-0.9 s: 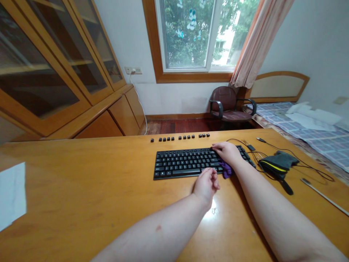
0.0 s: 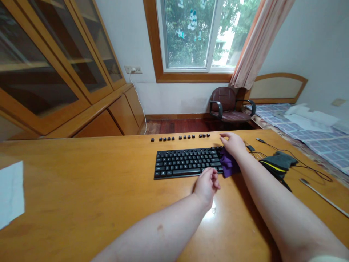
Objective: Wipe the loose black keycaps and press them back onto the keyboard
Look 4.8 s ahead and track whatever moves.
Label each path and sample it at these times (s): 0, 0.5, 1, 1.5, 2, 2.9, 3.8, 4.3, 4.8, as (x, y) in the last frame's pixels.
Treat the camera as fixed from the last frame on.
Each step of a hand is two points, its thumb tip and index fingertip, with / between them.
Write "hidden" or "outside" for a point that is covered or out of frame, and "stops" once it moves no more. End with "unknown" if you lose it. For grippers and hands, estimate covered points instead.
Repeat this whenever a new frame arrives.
purple cloth: (227, 162) (225, 164) (226, 167) (228, 163) (225, 175) (222, 171) (223, 172) (222, 171) (223, 167)
black keycap: (208, 135) (208, 135) (217, 145) (213, 168) (215, 169) (217, 172) (217, 173) (215, 170) (215, 169)
right hand: (221, 137)/(220, 135) (209, 137)/(207, 134) (216, 149)/(216, 145) (215, 172)/(210, 165) (227, 173)/(219, 166) (221, 172)/(217, 164) (217, 176)/(219, 166) (218, 172)/(215, 162) (219, 173)/(219, 160)

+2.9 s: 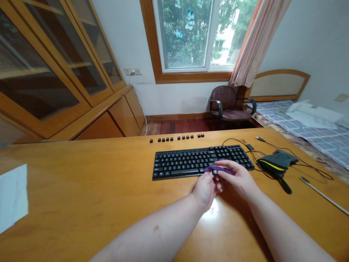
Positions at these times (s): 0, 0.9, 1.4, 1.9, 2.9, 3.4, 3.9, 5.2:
purple cloth: (219, 170) (220, 171) (219, 171) (221, 167) (216, 177) stops
left hand: (215, 170)/(217, 173) (216, 170)/(219, 173) (212, 167)/(214, 169) (211, 166)/(214, 166) (213, 167)/(216, 165) (213, 167)/(215, 165) (213, 166)/(215, 165) (216, 169)/(217, 167)

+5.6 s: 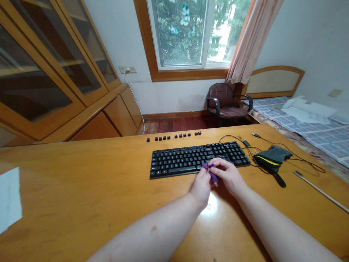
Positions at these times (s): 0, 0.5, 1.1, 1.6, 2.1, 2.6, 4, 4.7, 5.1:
purple cloth: (213, 174) (214, 176) (215, 174) (215, 172) (222, 168) (221, 168) (220, 168) (219, 169) (220, 158)
black keycap: (210, 167) hidden hidden hidden (211, 168) (210, 166) (205, 144) (205, 145) hidden
left hand: (214, 169)/(215, 165) (214, 169)/(216, 166) (215, 171)/(217, 168) (213, 168)/(215, 170) (212, 166)/(212, 171) (208, 164)/(212, 168) (208, 166)/(212, 170) stops
right hand: (211, 169)/(212, 170) (211, 170)/(213, 171) (212, 165)/(212, 171) (213, 162)/(212, 167) (222, 160)/(219, 157) (214, 169)/(210, 164) (206, 145)/(203, 144) (207, 145)/(205, 144) (204, 132)/(203, 128)

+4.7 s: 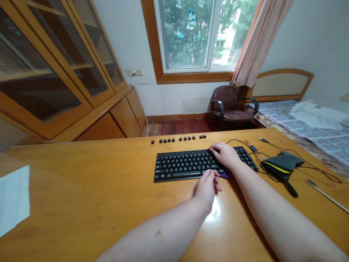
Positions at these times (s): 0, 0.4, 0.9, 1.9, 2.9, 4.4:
purple cloth: (225, 174) (225, 163) (225, 164) (230, 164) (223, 173) (223, 174)
black keycap: (204, 136) (204, 136) (209, 137) (215, 175) (215, 174) (211, 169)
left hand: (214, 171)/(218, 176) (214, 172)/(217, 176) (214, 171)/(218, 176) (215, 171)/(215, 176) (215, 169)/(220, 173) (210, 168)/(212, 171)
right hand: (212, 149)/(210, 148) (209, 136)/(208, 132) (208, 138)/(209, 138) (220, 178)/(216, 173) (216, 178)/(215, 175) (218, 171)/(214, 170)

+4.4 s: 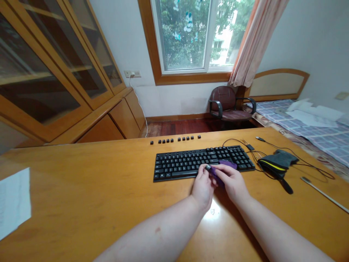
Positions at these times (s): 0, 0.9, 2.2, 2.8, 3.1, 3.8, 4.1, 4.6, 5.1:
purple cloth: (220, 172) (216, 175) (218, 179) (222, 181) (225, 174) (223, 183) (221, 182) (224, 179) (224, 175)
black keycap: (208, 167) (209, 168) (213, 173) stops
left hand: (208, 166)/(210, 169) (212, 169)/(210, 170) (214, 170)/(217, 174) (214, 172)/(218, 177) (214, 170)/(213, 176) (215, 170)/(218, 174) (215, 170)/(217, 175) (211, 168)/(215, 175) (212, 168)/(216, 170)
right hand: (215, 169)/(212, 169) (211, 170)/(213, 175) (215, 173)/(215, 174) (216, 171)/(211, 171) (224, 161)/(221, 163) (215, 167)/(216, 173) (214, 166)/(216, 172) (221, 166)/(218, 166) (216, 177)/(213, 169)

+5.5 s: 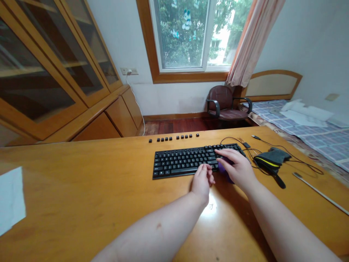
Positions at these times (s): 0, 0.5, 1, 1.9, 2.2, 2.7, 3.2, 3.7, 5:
purple cloth: (222, 167) hidden hidden hidden hidden hidden (218, 166) (220, 165) (214, 166)
black keycap: (216, 153) (204, 148) (202, 148) (203, 148) hidden hidden hidden hidden hidden
black keycap: (197, 135) (197, 135) (197, 135) (197, 135) (197, 135) (199, 134) (209, 164) stops
right hand: (219, 158)/(215, 152) (204, 147)/(202, 146) (204, 148)/(201, 147) (203, 147)/(201, 147) (204, 137)/(202, 132) (199, 136)/(197, 133) (209, 168)/(211, 164) (209, 172)/(209, 167) (213, 169)/(210, 169)

